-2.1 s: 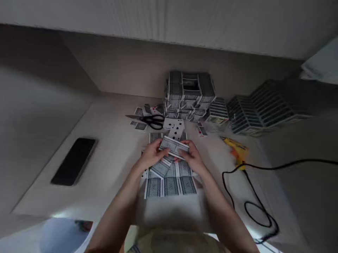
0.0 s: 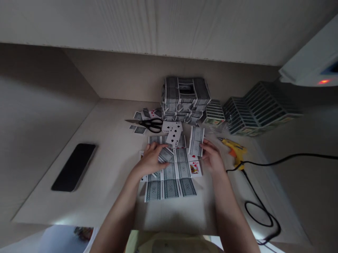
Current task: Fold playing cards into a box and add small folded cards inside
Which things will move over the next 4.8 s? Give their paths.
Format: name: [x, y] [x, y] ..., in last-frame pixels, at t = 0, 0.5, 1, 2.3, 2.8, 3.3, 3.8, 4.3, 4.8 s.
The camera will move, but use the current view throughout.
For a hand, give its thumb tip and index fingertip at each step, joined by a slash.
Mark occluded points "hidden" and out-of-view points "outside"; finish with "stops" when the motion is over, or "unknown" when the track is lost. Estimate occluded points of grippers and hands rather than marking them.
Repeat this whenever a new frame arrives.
folded two-card panel: [196, 141] [208, 143] [200, 147] [206, 157] stops
folded two-card panel: [164, 160] [164, 159] [164, 159] [156, 161] stops
left hand: [167, 164]/[168, 147] [167, 163]/[169, 147] [167, 163]/[168, 144] [193, 174]/[196, 158] unknown
right hand: [201, 145]/[201, 141] [210, 144]/[210, 142] [200, 146]/[207, 140] [206, 152]/[207, 149] [205, 151]/[206, 148] [204, 152]/[205, 149] [205, 153]/[205, 149] [207, 151]/[206, 147] [204, 152]/[204, 143]

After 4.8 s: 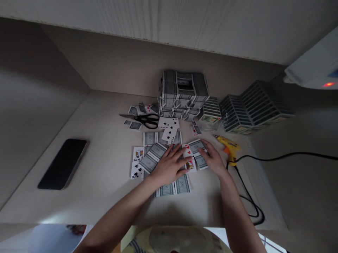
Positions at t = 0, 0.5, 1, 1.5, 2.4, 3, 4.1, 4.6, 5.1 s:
left hand: [188, 171]/[193, 159] [189, 172]/[193, 163] [191, 179]/[190, 158] [190, 172]/[187, 158] stops

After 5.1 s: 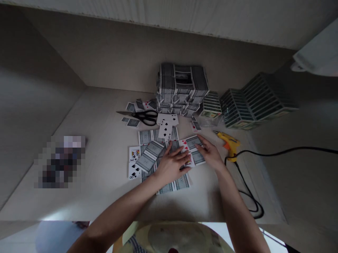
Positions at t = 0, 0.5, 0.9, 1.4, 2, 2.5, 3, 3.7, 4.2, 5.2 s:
left hand: [190, 168]/[192, 158] [190, 167]/[192, 157] [190, 167]/[192, 157] [190, 165]/[190, 152] [178, 154]/[180, 144] [178, 154]/[180, 144] [184, 159]/[183, 147] [183, 158]/[183, 148] [183, 157]/[183, 146] [190, 170]/[185, 147]

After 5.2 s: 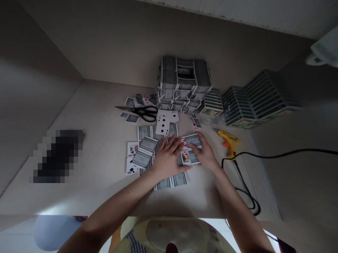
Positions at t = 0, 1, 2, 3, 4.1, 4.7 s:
left hand: [189, 168]/[185, 144] [189, 165]/[184, 143] [180, 156]/[182, 142] [178, 158]/[182, 150] stops
right hand: [191, 144]/[195, 133] [193, 143]/[196, 133] [191, 145]/[196, 130] [194, 146]/[197, 134] [185, 147]/[194, 135] [184, 148]/[185, 136]

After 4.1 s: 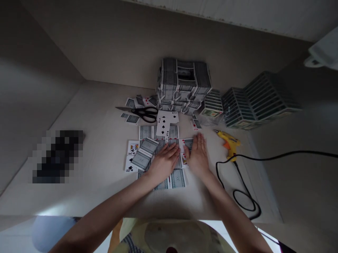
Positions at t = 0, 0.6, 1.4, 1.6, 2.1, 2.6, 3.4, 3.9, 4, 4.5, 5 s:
folded two-card panel: [189, 148] [186, 148] [184, 149] [186, 153] [188, 151] [185, 152] [178, 153] [189, 151] [190, 152] [195, 154] [195, 154]
folded two-card panel: [145, 153] [145, 153] [145, 153] [145, 153] [145, 153] [145, 153] [145, 153] [148, 152] [148, 153] [139, 152] [124, 155]
cross-shaped playing card box base: [158, 156] [159, 156] [159, 156] [159, 156] [159, 156] [159, 156] [158, 155] [163, 154] [165, 155] [168, 155] [168, 155]
left hand: [179, 159]/[182, 151] [178, 159]/[183, 152] [178, 159]/[183, 151] [171, 158]/[182, 152] [167, 156]/[179, 149] [174, 155]/[180, 151] [176, 144]/[173, 149] [153, 152]/[142, 140] [154, 154]/[141, 142] [140, 145]/[137, 142] [125, 148]/[117, 140]
right hand: [185, 148]/[194, 136] [184, 148]/[185, 137] [182, 148]/[182, 137] [190, 145]/[187, 136] [186, 158]/[187, 154] [185, 162]/[184, 155] [182, 167]/[180, 152] [188, 159]/[190, 150] [189, 160]/[192, 152] [212, 163]/[218, 154] [139, 174]/[137, 154]

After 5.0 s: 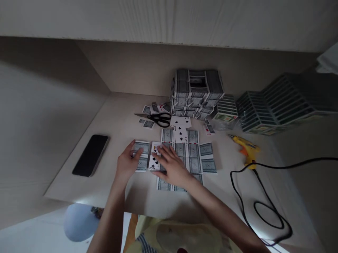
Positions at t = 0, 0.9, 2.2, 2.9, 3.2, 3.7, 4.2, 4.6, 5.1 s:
right hand: [154, 174]/[153, 155] [148, 177]/[146, 163] [155, 170]/[157, 155] [156, 170]/[154, 160] [156, 171]/[154, 161] [156, 170]/[153, 163] [156, 169]/[154, 162] [156, 169]/[156, 165] [158, 156]/[156, 151]

